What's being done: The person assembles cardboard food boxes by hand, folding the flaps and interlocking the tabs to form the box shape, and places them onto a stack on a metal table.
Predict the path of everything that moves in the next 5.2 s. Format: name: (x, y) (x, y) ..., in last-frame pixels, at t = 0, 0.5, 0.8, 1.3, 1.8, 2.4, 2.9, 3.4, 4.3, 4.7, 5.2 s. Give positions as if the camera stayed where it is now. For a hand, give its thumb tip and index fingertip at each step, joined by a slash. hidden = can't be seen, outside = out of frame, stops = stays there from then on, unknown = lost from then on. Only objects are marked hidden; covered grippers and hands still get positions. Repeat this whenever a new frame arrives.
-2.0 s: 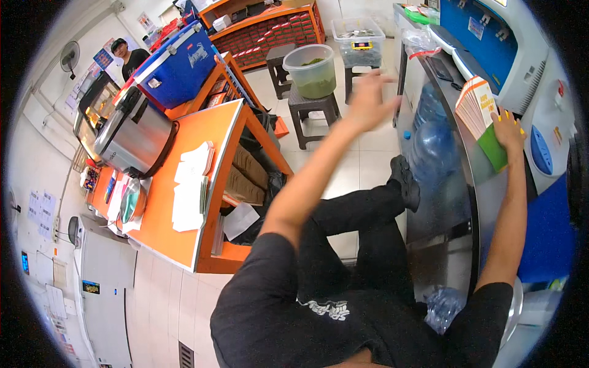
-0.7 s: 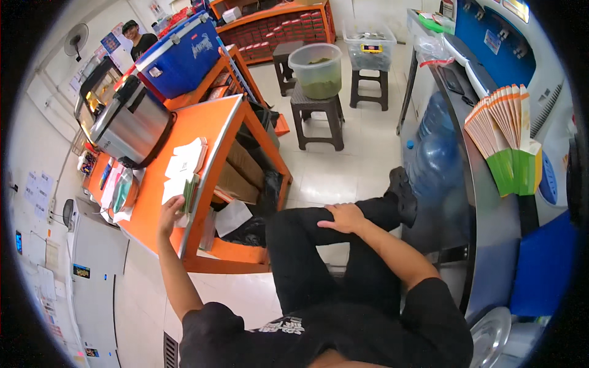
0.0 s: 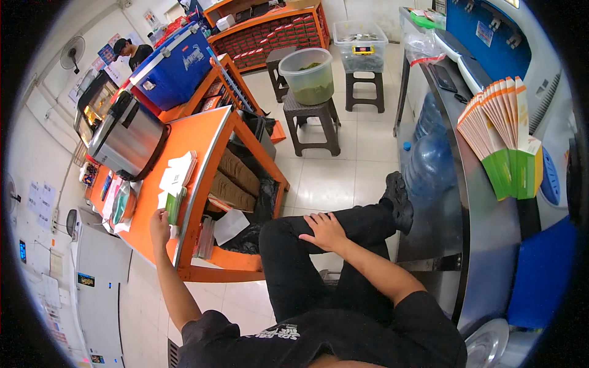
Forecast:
printed cardboard food box: (171, 200) (168, 197) (145, 183) (290, 227) (317, 221) (313, 220) (315, 219) (319, 222) (314, 204) (309, 177) (315, 199)
left hand: (165, 211)/(166, 209) (173, 211)/(163, 207) (141, 207)/(136, 195) (298, 223)/(290, 205) (301, 217)/(300, 217) (303, 214)/(301, 209) (312, 220)/(313, 217) (312, 225)/(313, 221) (297, 218)/(301, 210) (313, 196)/(309, 183) (325, 209)/(321, 201)
right hand: (301, 235)/(307, 214) (301, 235)/(308, 214) (300, 233)/(307, 213) (311, 219)/(307, 213) (327, 221)/(327, 215) (322, 224)/(324, 218) (323, 223)/(325, 221) (321, 229)/(322, 226) (334, 210)/(352, 194) (327, 212)/(331, 203) (341, 208)/(342, 200)

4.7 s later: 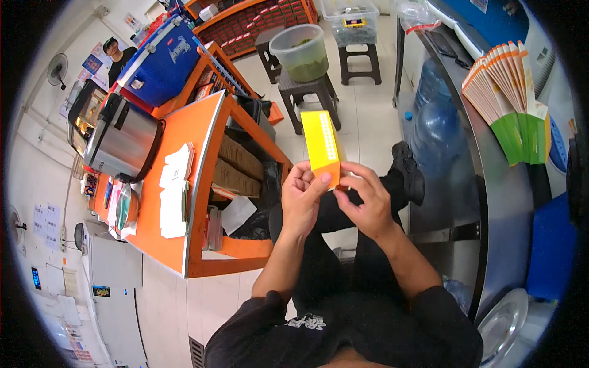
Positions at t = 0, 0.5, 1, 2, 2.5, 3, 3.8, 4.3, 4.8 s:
printed cardboard food box: (322, 149) (327, 171) (328, 172) (324, 173) (319, 174) (327, 169) (334, 165) (342, 152) (336, 178)
left hand: (323, 173)/(317, 159) (337, 185)/(332, 178) (344, 187)/(339, 179) (350, 187)/(345, 177) (344, 184)/(338, 174) (331, 170)/(326, 154) (358, 202)/(356, 181) (347, 182)/(348, 169) (349, 185)/(349, 176)
right hand: (340, 189)/(343, 178) (355, 183)/(355, 175) (355, 180)/(355, 175) (355, 180)/(353, 174) (355, 181)/(351, 171) (335, 205)/(332, 174) (354, 180)/(359, 182) (367, 166)/(366, 165) (358, 179)/(358, 174)

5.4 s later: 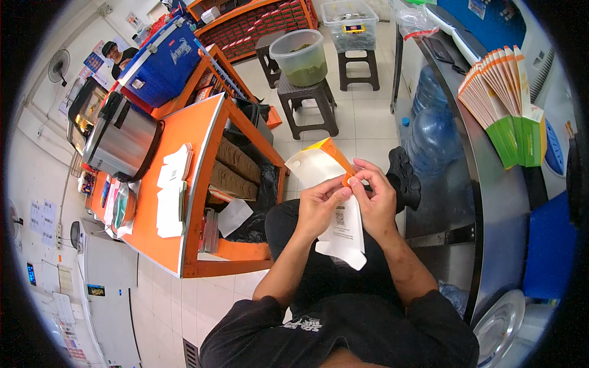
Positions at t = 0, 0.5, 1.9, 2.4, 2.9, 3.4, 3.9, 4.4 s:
printed cardboard food box: (331, 184) (331, 182) (324, 214) (302, 203) (292, 199) (296, 206) stops
left hand: (347, 188)/(346, 174) (344, 185)/(345, 172) (299, 172)/(315, 170) (330, 200)/(330, 179) (325, 180)/(327, 184) (326, 190)/(325, 186) (323, 201)/(318, 187) (313, 192)/(307, 177)
right hand: (352, 179)/(354, 174) (351, 179)/(355, 174) (359, 193)/(360, 158) (334, 202)/(337, 170) (342, 194)/(341, 175) (344, 184)/(344, 178) (340, 190)/(343, 186) (337, 193)/(336, 185)

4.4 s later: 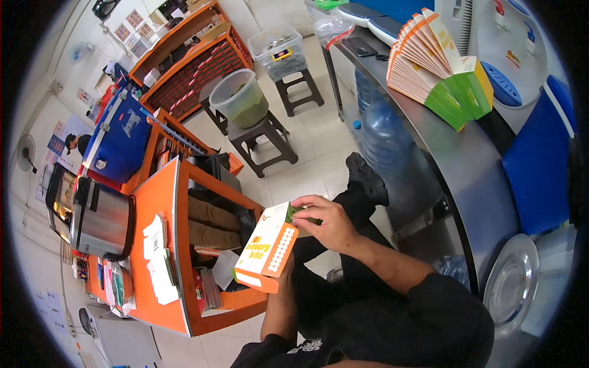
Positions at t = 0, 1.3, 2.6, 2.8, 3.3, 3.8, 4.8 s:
printed cardboard food box: (269, 247) (303, 219) (285, 217) (286, 216) (291, 221) (293, 222) (293, 224)
left hand: (279, 226)/(270, 214) (295, 214)/(295, 206) (302, 218)/(299, 216) (302, 218)/(299, 215) (298, 218)/(297, 214) (299, 215)/(297, 212) (300, 220)/(296, 216)
right hand: (298, 221)/(295, 214) (314, 211)/(312, 205) (306, 214)/(307, 209) (306, 216)/(307, 210) (305, 213)/(306, 209) (306, 211)/(307, 208) (304, 215)/(302, 209)

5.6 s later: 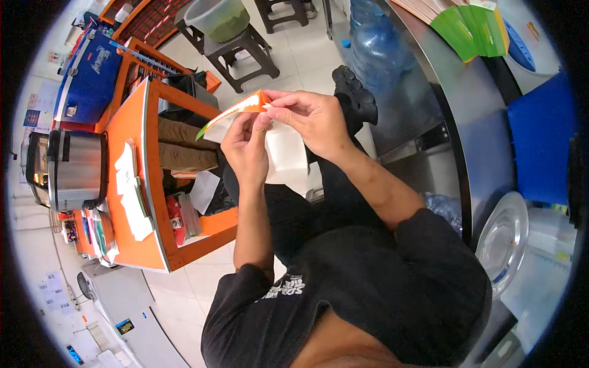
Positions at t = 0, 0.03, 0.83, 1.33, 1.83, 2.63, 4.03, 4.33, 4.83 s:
printed cardboard food box: (258, 124) (257, 125) (306, 138) (268, 134) (292, 110) (278, 121) (260, 169) (257, 177) (247, 139)
left hand: (262, 112)/(262, 107) (262, 112)/(262, 107) (283, 207)/(305, 186) (250, 121)/(248, 127) (260, 126)/(262, 129) (246, 128)/(249, 129) (237, 166)/(243, 166) (240, 170)/(244, 171) (227, 146)/(214, 132)
right hand: (272, 111)/(268, 102) (271, 111)/(267, 102) (296, 89)/(296, 84) (283, 136)/(275, 126) (277, 130)/(277, 122) (269, 137)/(270, 132) (251, 169)/(254, 158) (250, 175)/(255, 166) (253, 140)/(254, 135)

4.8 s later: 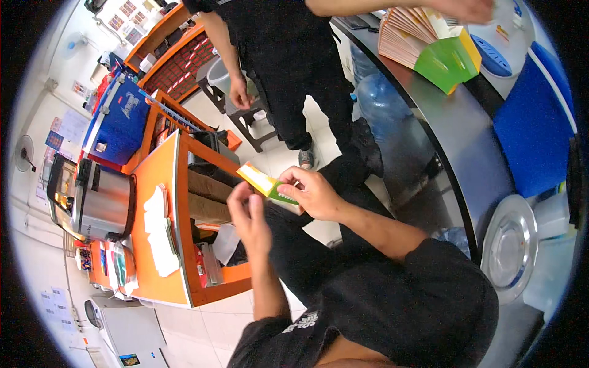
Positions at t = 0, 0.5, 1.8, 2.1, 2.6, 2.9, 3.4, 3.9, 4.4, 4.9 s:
printed cardboard food box: (271, 188) (305, 180) (334, 186) (329, 188) (325, 176) (302, 81) outside (452, 27) (424, 34) (427, 33)
left hand: (256, 193)/(244, 181) (279, 185)/(278, 185) (287, 131)/(306, 132) (291, 133)/(301, 143) (288, 127)/(296, 140) (236, 49)/(255, 54) outside outside (412, 26)/(411, 14) (413, 37)/(406, 21)
right hand: (277, 188)/(278, 185) (290, 191)/(291, 187) (328, 123)/(330, 135) (322, 122)/(330, 143) (325, 108)/(320, 121) (359, 86)/(316, 98) (438, 22)/outside (459, 58)/(470, 22) (416, 37)/(429, 26) (429, 38)/(432, 32)

